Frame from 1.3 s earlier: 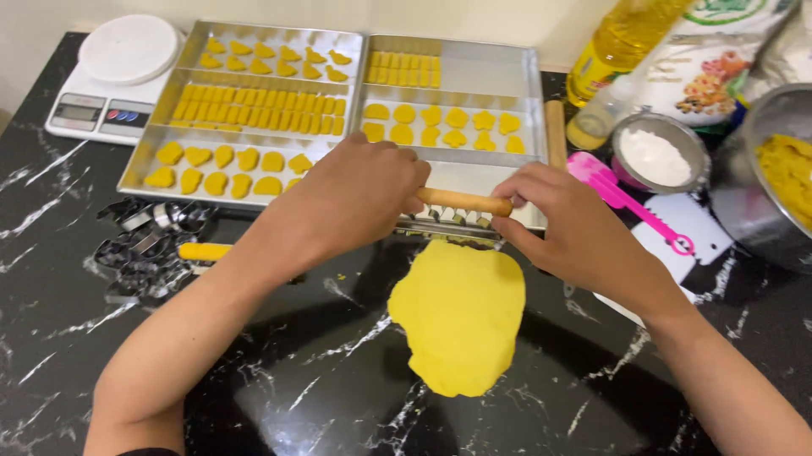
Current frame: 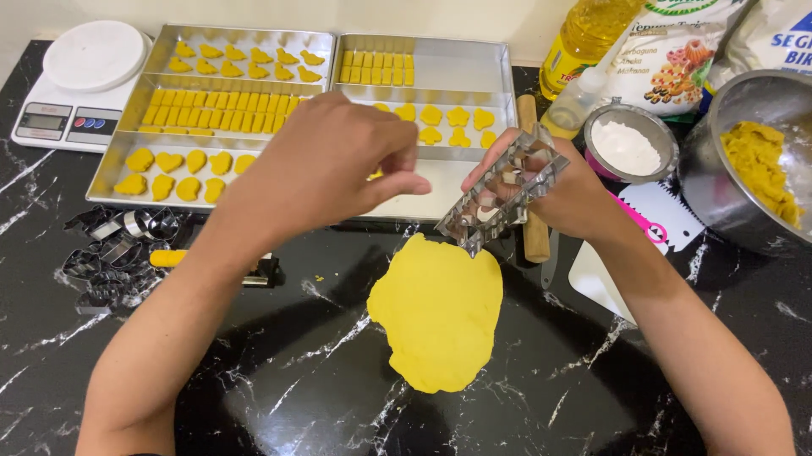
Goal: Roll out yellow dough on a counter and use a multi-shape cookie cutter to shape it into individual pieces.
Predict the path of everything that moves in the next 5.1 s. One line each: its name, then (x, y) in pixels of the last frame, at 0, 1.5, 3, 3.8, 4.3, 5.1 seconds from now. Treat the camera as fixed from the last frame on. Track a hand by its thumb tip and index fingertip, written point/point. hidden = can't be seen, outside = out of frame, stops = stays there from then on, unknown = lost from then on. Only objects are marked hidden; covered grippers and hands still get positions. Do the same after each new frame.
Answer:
metal multi-shape cookie cutter with wooden handle: (504, 190) (498, 218) (448, 279) stops
left hand: (423, 188)/(390, 167) (426, 172)/(408, 172) (402, 309)/(410, 268) (397, 303)/(404, 266) (397, 302)/(406, 266) (410, 297)/(412, 267)
right hand: (488, 182)/(489, 172) (510, 226)/(514, 222) (494, 297)/(488, 267) (493, 308)/(487, 265) (491, 308)/(486, 268) (481, 306)/(473, 271)

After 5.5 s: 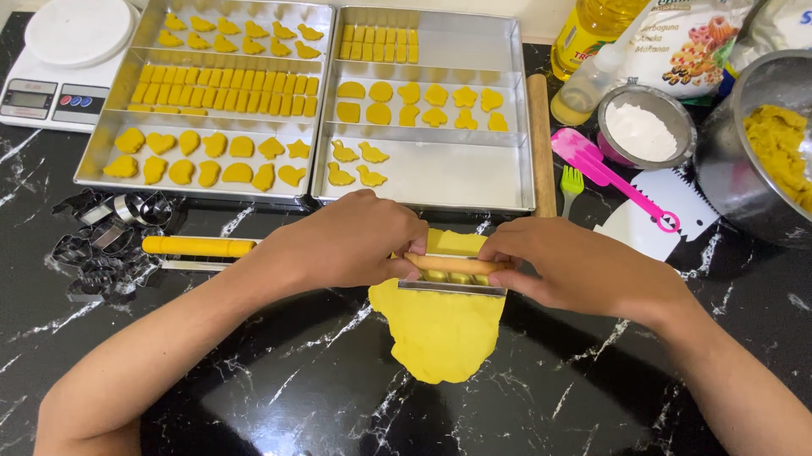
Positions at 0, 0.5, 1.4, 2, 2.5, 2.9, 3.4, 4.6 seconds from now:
left hand: (412, 281)/(412, 258) (412, 282)/(409, 259) (416, 268)/(409, 246) (407, 289)/(429, 244) (409, 285)/(424, 244) (407, 285)/(425, 246) (391, 283)/(420, 243) (397, 287)/(413, 252)
right hand: (486, 287)/(482, 260) (487, 286)/(484, 263) (487, 275)/(487, 254) (486, 298)/(468, 250) stops

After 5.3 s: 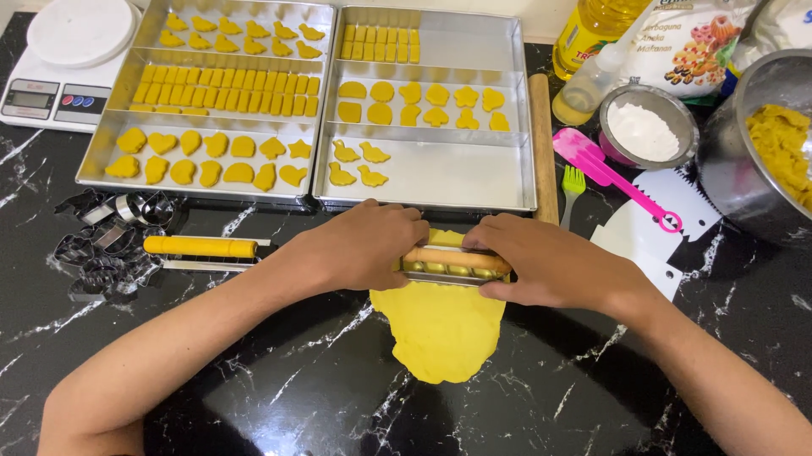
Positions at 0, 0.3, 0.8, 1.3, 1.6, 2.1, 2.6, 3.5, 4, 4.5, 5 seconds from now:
metal multi-shape cookie cutter with wooden handle: (455, 265) (453, 265) (452, 266) (452, 264) (450, 263) (453, 265) (446, 264) (437, 269) stops
left hand: (399, 283)/(414, 249) (420, 278)/(418, 239) (417, 262)/(412, 251) (423, 259)/(409, 248) (420, 259)/(416, 245) (421, 259)/(419, 251) (426, 267)/(415, 257) (409, 270)/(401, 260) (408, 266)/(397, 256) (382, 264)/(383, 262) (387, 286)/(395, 275)
right hand: (484, 296)/(467, 248) (497, 284)/(485, 237) (496, 274)/(486, 255) (491, 268)/(484, 259) (491, 263)/(496, 261) (496, 267)/(494, 263) (469, 271)/(468, 268) (467, 274)/(471, 275) (455, 272)/(454, 273) (455, 275)/(447, 263) (457, 279)/(436, 268)

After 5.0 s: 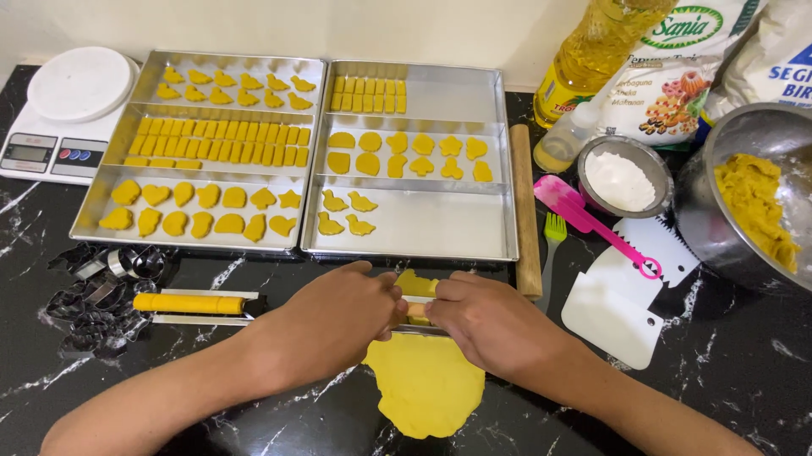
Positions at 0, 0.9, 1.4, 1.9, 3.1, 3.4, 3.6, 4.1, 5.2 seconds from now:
metal multi-shape cookie cutter with wooden handle: (420, 314) (418, 312) (421, 314) (438, 314) (452, 307) (439, 308) (435, 307) (433, 309) (449, 311)
left hand: (374, 332)/(383, 320) (378, 340)/(387, 315) (381, 342)/(389, 318) (392, 312)/(401, 310) (457, 308)/(449, 294) (429, 311)/(421, 300) (408, 308)/(395, 299) (395, 325)/(410, 296) (422, 325)/(449, 286)
right hand: (444, 326)/(423, 314) (449, 331)/(429, 314) (448, 329)/(429, 315) (480, 322)/(464, 313) (499, 312)/(511, 299) (487, 315)/(479, 297) (467, 318)/(457, 310) (440, 329)/(427, 300) (472, 345)/(454, 297)

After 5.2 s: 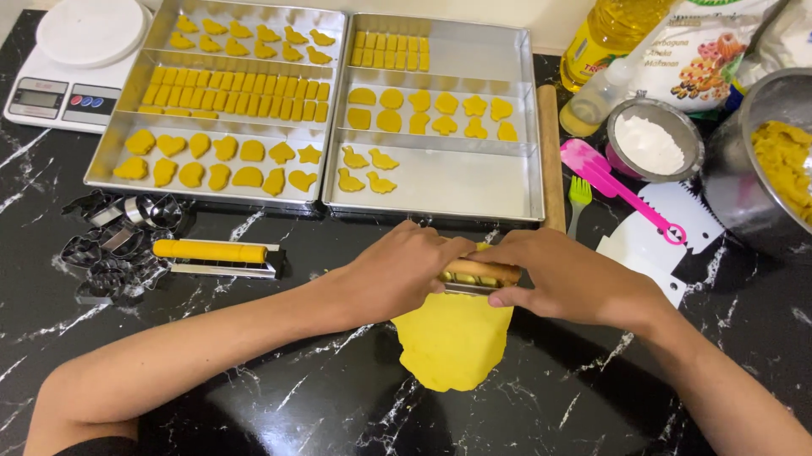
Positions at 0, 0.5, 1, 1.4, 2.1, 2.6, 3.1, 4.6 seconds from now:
left hand: (439, 287)/(467, 249) (450, 295)/(466, 258) (470, 290)/(473, 266) (467, 287)/(482, 239) (421, 318)/(461, 294) (398, 321)/(436, 294) (388, 322)/(431, 287) (412, 287)/(416, 253)
right hand: (491, 306)/(472, 260) (508, 301)/(483, 248) (520, 303)/(497, 250) (535, 288)/(529, 249) (534, 319)/(489, 285) (503, 323)/(473, 292) (475, 328)/(444, 277) (441, 291)/(436, 265)

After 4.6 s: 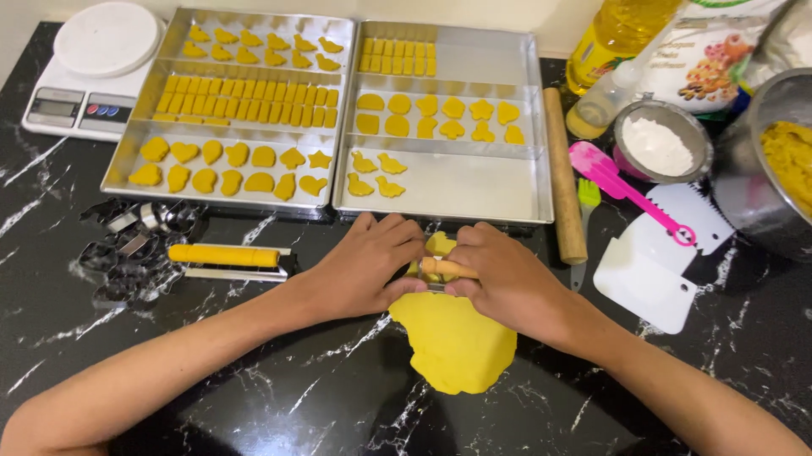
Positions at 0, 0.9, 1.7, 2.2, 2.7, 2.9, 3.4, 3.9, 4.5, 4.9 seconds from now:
left hand: (419, 293)/(422, 259) (425, 291)/(438, 262) (447, 287)/(455, 268) (462, 285)/(463, 266) (468, 290)/(464, 272) (469, 290)/(466, 270) (434, 273)/(421, 265) (428, 264)/(422, 260) (428, 277)/(410, 263) (423, 272)/(418, 262)
right hand: (447, 296)/(442, 271) (459, 289)/(458, 268) (483, 292)/(480, 270) (488, 288)/(488, 268) (498, 293)/(496, 273) (498, 293)/(498, 275) (501, 281)/(496, 274) (514, 275)/(510, 274) (481, 285)/(461, 268) (485, 283)/(468, 279)

